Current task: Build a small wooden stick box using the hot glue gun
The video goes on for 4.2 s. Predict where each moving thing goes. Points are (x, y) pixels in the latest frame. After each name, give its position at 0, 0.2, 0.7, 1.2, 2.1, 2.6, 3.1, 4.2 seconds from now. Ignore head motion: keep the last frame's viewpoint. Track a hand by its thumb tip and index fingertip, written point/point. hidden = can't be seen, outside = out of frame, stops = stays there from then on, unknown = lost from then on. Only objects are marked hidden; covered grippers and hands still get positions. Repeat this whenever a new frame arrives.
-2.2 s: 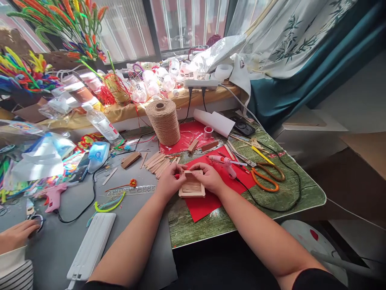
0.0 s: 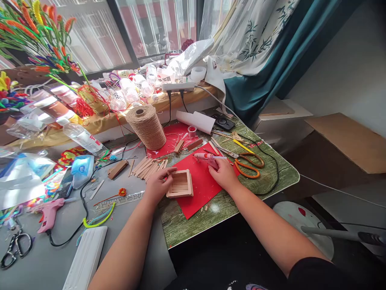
small wooden stick box: (180, 184) (180, 184) (181, 186) (180, 185) (178, 186) (177, 187) (176, 188) (178, 193)
pink hot glue gun: (210, 160) (210, 160) (210, 160) (210, 161) (207, 169) (193, 180) (194, 178) (198, 170)
left hand: (171, 176)/(176, 171) (172, 176)/(177, 171) (174, 174)/(177, 168) (172, 173)/(176, 171) (164, 169)/(160, 176) (169, 176)/(158, 179) unknown
right hand: (210, 166)/(209, 160) (210, 166)/(209, 159) (210, 166)/(209, 160) (209, 167)/(208, 160) (198, 178)/(195, 168) (187, 188)/(186, 183) (188, 185)/(187, 178) (186, 179)/(191, 178)

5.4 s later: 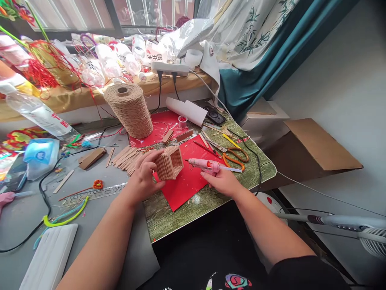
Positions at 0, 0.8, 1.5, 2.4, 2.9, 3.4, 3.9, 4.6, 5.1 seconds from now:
small wooden stick box: (169, 163) (168, 160) (168, 160) (168, 160) (168, 160) (168, 160) (168, 160) (168, 160) (162, 165)
pink hot glue gun: (209, 167) (211, 160) (209, 161) (202, 166) (198, 174) (199, 171) (204, 165) (209, 157) (209, 157)
wooden craft stick: hidden (149, 160) (146, 161) (168, 174) (170, 173) (165, 173) (146, 161) (150, 159) hidden
left hand: (165, 178)/(157, 172) (154, 163)/(146, 162) (145, 158)/(142, 148) (171, 178)/(173, 171) (166, 176)/(169, 172) (161, 171)/(161, 168) (147, 158)/(146, 155) (155, 157)/(159, 153) (158, 153)/(161, 149)
right hand: (201, 174)/(193, 162) (204, 163)/(202, 164) (202, 165)/(201, 165) (197, 171)/(195, 173) (191, 183)/(185, 178) (192, 178)/(189, 177) unknown

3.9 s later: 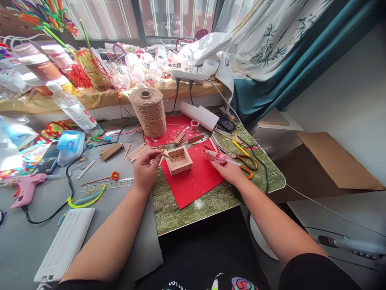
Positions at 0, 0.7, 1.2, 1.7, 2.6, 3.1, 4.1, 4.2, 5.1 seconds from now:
small wooden stick box: (179, 160) (179, 160) (173, 163) (177, 179) (177, 179) (181, 179) (180, 184) (180, 185) (180, 188)
pink hot glue gun: (213, 167) (218, 160) stops
wooden craft stick: (162, 158) (165, 157) hidden hidden hidden (175, 167) (171, 171) (171, 172) (167, 176)
left hand: (162, 155)/(162, 152) (169, 155)/(173, 152) (172, 152)/(175, 149) (172, 170)/(175, 164) (168, 168)/(171, 164) (175, 180)/(174, 167) (176, 199)/(176, 170) (175, 194)/(175, 173) (167, 180)/(165, 179)

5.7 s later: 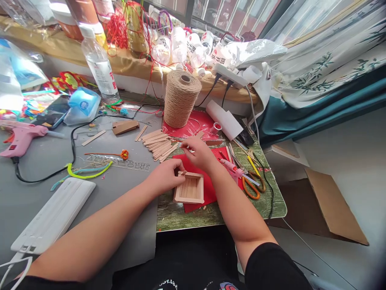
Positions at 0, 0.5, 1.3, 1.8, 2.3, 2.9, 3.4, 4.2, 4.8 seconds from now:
left hand: (182, 177)/(182, 175) (184, 177)/(183, 175) (184, 176)/(185, 175) (184, 174)/(188, 174) (183, 173)/(190, 173) (185, 173)/(188, 175) stops
right hand: (185, 150)/(183, 152) (196, 176)/(195, 175) (193, 177)/(192, 176) (193, 175)/(192, 174) (194, 174)/(193, 173) (192, 174)/(192, 173) (171, 152)/(169, 153) (198, 142)/(196, 139) (193, 174)/(191, 171)

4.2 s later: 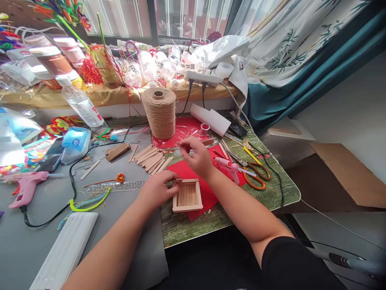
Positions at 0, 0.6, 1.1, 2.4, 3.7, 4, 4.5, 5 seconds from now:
right hand: (181, 150)/(178, 147) (185, 182)/(182, 179) (185, 183)/(182, 184) (164, 165)/(164, 166) (203, 177)/(203, 162) (192, 184)/(190, 179) (186, 184)/(185, 183) (185, 184)/(183, 184)

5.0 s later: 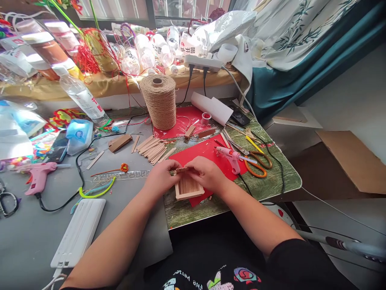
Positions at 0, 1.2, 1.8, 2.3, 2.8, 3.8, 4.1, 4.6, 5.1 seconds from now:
wooden craft stick: hidden hidden hidden hidden hidden (191, 167) (193, 166) (204, 158) (198, 167)
right hand: (186, 172)/(184, 172) (189, 170)/(189, 172) (187, 171)/(190, 170) (173, 152)/(170, 151) (175, 148)/(174, 150) (191, 170)/(189, 170) (190, 171)/(189, 171) (200, 165)/(193, 160) (192, 170)/(189, 171)

